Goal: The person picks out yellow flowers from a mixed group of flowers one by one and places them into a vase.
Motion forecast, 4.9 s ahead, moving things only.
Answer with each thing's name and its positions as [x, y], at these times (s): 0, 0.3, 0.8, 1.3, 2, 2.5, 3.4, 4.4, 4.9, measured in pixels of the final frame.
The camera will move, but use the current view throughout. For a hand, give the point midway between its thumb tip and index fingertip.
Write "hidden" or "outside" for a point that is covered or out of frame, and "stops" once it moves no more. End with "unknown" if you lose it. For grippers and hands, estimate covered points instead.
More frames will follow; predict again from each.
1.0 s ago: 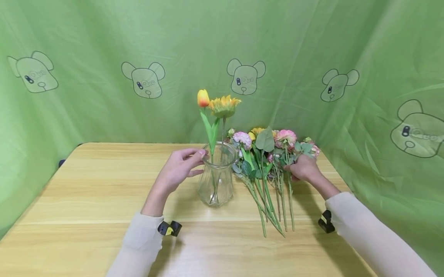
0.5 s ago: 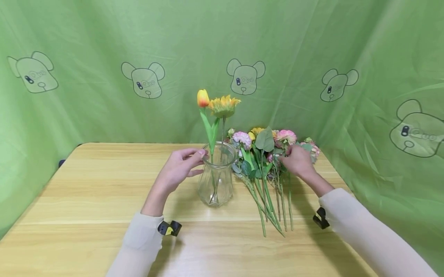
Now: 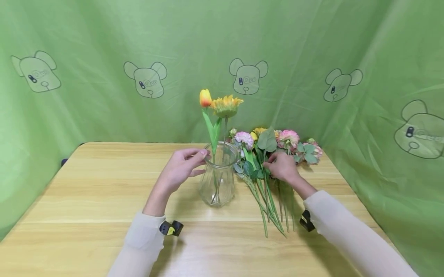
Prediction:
yellow sunflower: [265, 154] [265, 154] [265, 154] [267, 151] [269, 148] [267, 145] [265, 141] [273, 114] [282, 104]
right hand: [276, 163] [274, 165] [274, 165] [277, 162] [277, 158] [276, 155] [275, 153] [275, 131] [282, 118]

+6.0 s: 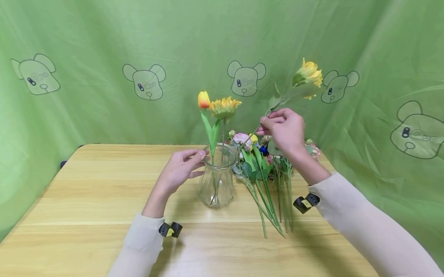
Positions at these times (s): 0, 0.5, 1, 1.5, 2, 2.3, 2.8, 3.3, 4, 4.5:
yellow sunflower: [275, 107] [260, 113] [242, 118] [233, 126] [230, 132] [231, 134] [237, 134] stops
right hand: [274, 117] [258, 129] [243, 140] [237, 149] [237, 147] [240, 145] [249, 141] [253, 140] [268, 158] [268, 174]

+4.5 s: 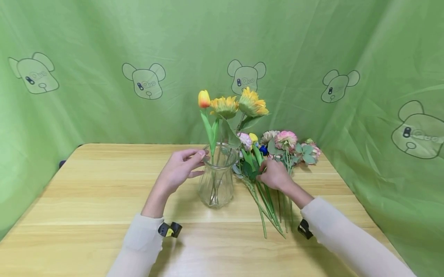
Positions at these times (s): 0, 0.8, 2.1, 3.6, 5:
yellow tulip: [262, 168] [261, 168] [262, 167] [266, 161] [267, 148]
right hand: [268, 173] [265, 177] [277, 173] [279, 159] [276, 152]

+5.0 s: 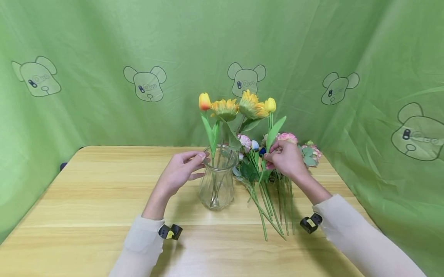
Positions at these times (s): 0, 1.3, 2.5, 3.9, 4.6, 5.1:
yellow tulip: [267, 150] [282, 129] [279, 125] [231, 135] [218, 142] [216, 149]
right hand: [277, 154] [290, 130] [287, 124] [240, 144] [231, 151] [231, 153]

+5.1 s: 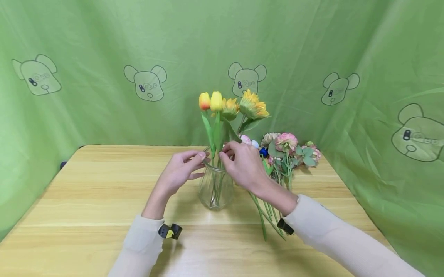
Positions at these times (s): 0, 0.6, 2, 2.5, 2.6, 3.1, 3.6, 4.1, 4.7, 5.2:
yellow tulip: hidden hidden [265, 180] [265, 180] [265, 180] [264, 179] [264, 178] [262, 169] [259, 164] [259, 161]
right hand: [231, 153] [233, 152] [270, 160] [269, 168] [269, 169] [273, 173] [274, 171] [272, 165] [269, 162] [269, 160]

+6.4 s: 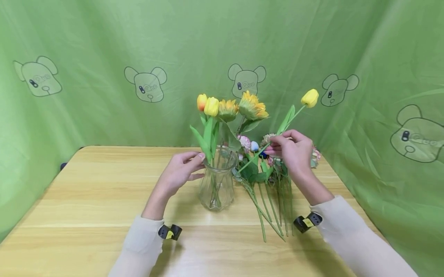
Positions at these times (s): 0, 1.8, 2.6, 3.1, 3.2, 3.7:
yellow tulip: [277, 135] [271, 127] [247, 143] [238, 146] [235, 148] [234, 150]
right hand: [283, 138] [274, 130] [252, 145] [246, 148] [244, 150] [243, 153]

